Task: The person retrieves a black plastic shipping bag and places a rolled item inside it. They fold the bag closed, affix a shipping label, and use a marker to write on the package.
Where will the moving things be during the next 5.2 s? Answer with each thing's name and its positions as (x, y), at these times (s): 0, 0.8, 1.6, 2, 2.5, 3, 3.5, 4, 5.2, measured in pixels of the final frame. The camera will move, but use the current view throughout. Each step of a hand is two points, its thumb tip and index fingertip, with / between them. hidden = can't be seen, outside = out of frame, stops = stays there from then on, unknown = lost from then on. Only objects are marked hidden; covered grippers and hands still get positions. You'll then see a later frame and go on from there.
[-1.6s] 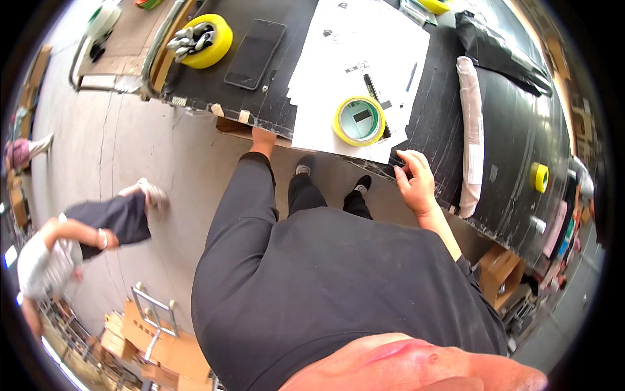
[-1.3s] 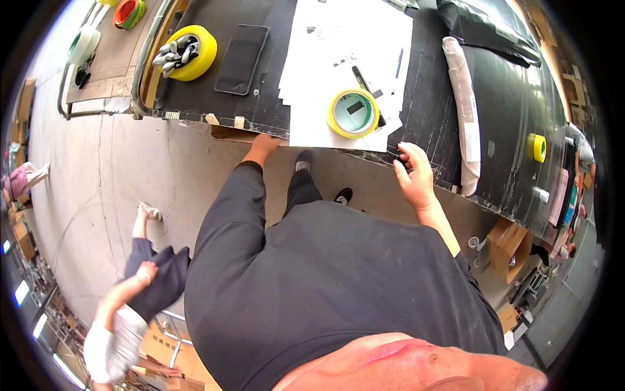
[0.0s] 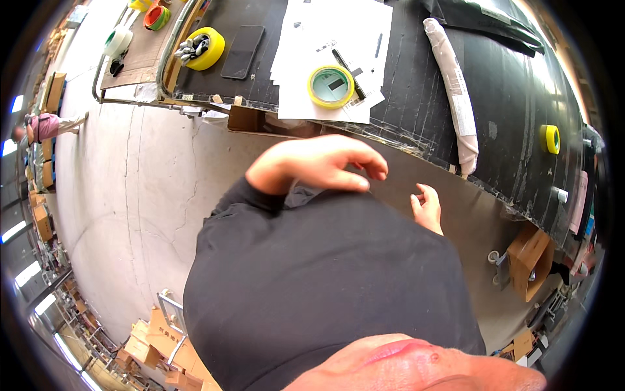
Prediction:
left hand: (365, 194)/(383, 171) (141, 376)/outside (510, 356)/(506, 366) (529, 338)/(523, 348) (523, 299)/(525, 301) (528, 288)/(528, 285) (521, 316)/(520, 315) (512, 306)/(511, 305) (529, 298)/(528, 297)
right hand: (412, 198)/(418, 186) (397, 187)/(402, 178) (432, 261)/(436, 258) (457, 279)/(459, 278) (409, 307)/(407, 307) (483, 300)/(481, 299) (476, 324)/(474, 325) (466, 340)/(464, 339) (512, 334)/(512, 334)

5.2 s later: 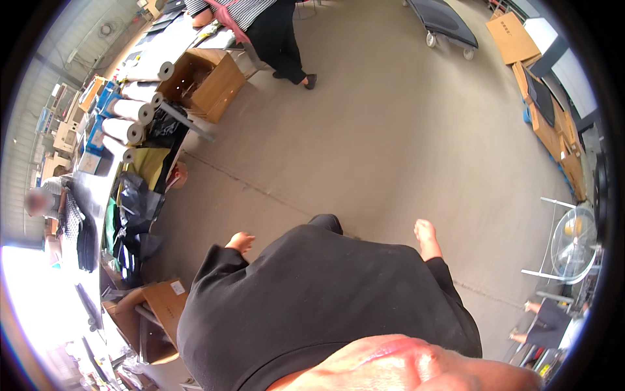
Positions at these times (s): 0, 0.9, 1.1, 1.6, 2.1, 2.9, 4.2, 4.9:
black plastic shipping bag: hidden hidden hidden (270, 14) (270, 14) (270, 14) (260, 20) (302, 16)
left hand: (252, 246)/(253, 248) (325, 89)/(323, 91) (332, 97)/(330, 101) (313, 22)/(308, 23) (266, 38)/(264, 41) (245, 44)/(243, 45) (256, 37)/(251, 39) (293, 20)/(302, 25)
right hand: (416, 221)/(413, 224) (437, 81)/(438, 82) (417, 35)/(417, 34) (388, 27)/(390, 28) (322, 23)/(322, 24) (283, 32)/(279, 33) (275, 7)/(272, 8) (302, 2)/(303, 5)

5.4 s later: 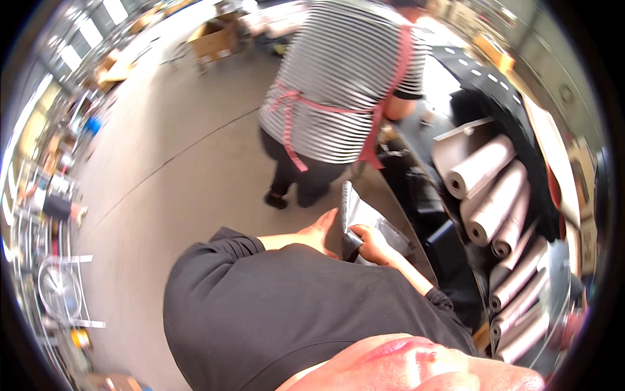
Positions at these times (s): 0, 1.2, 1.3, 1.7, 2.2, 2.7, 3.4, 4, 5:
black plastic shipping bag: (369, 223) (173, 135) (163, 130) (145, 109) (130, 103) (124, 83) (136, 55) (138, 44) (168, 15)
left hand: (334, 256)/(338, 209) (140, 165)/(141, 159) (133, 157)/(133, 155) (124, 127)/(125, 125) (126, 94)/(128, 90) (123, 82)/(123, 78) (122, 71)/(119, 69) (138, 45)/(138, 46) (163, 24)/(165, 21)
right hand: (358, 244)/(347, 231) (148, 175)/(149, 176) (140, 167)/(141, 170) (126, 133)/(127, 135) (133, 107)/(133, 109) (127, 82)/(127, 83) (134, 50)/(135, 50) (135, 41)/(136, 41) (162, 20)/(164, 20)

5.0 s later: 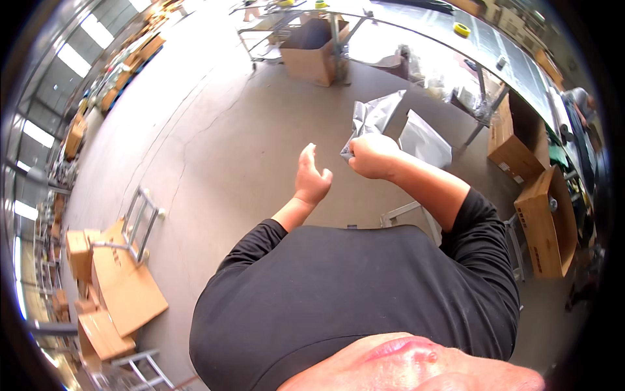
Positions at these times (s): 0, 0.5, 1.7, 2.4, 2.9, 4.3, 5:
white wrapped rolled item: hidden (368, 4) (368, 4) (368, 4) (369, 9) (420, 17) (412, 22)
black plastic shipping bag: (381, 119) (369, 79) outside (398, 16) stops
left hand: (332, 172)/(311, 143) (361, 74)/(360, 65) (392, 8)/(393, 11) (381, 16)/(375, 6) (376, 18)/(362, 12) (400, 16)/(398, 17) (400, 29)/(401, 27)
right hand: (357, 160)/(360, 158) (367, 66)/(361, 66) outside (396, 28)/(401, 23) (383, 14)/(389, 17) (422, 26)/(423, 33) (413, 32)/(415, 40)

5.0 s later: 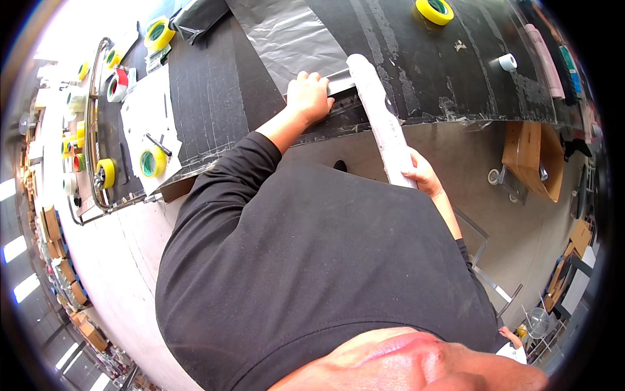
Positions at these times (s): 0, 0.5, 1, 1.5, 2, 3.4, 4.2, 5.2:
white wrapped rolled item: (385, 124) (392, 131) (389, 161) (389, 160) (379, 156) (362, 140) (343, 154) hidden
black plastic shipping bag: (291, 41) (291, 41) (299, 48) (305, 54) (307, 60) (286, 53) (290, 65) (284, 63)
left hand: (330, 101)/(323, 86) (333, 96)/(330, 94) (348, 102)/(346, 100) (334, 127)/(297, 98) (337, 140)/(316, 107) (320, 125)/(313, 98) (317, 145)/(309, 136) (321, 163)/(311, 152)
right hand: (402, 172)/(391, 148) (408, 189)/(400, 156) (403, 206)/(397, 185) (417, 197)/(395, 179) (396, 197)/(391, 178) (396, 160)/(370, 159) (349, 126)/(332, 130) (347, 117)/(341, 114)

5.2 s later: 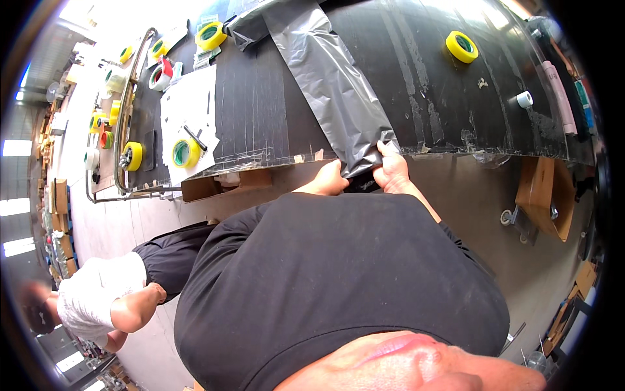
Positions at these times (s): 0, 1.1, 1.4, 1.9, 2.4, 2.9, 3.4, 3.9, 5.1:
black plastic shipping bag: (327, 83) (337, 81) (341, 76) (334, 66) (309, 70) (303, 69) (303, 65) (316, 55) (350, 88)
left hand: (349, 182)/(341, 170) (347, 80)/(341, 65) (352, 82)/(352, 69) (284, 51)/(259, 37) (276, 48)/(265, 46) (273, 42)/(269, 38) (281, 38)/(284, 32) (295, 49)/(305, 37) (343, 112)/(339, 77)
right hand: (378, 140)/(373, 137) (372, 137)/(388, 113) (377, 135)/(395, 116) (355, 100)/(364, 77) (296, 52)/(299, 41) (286, 51)/(294, 48) (296, 40)/(300, 39) outside/(318, 2) (377, 61)/(368, 50)

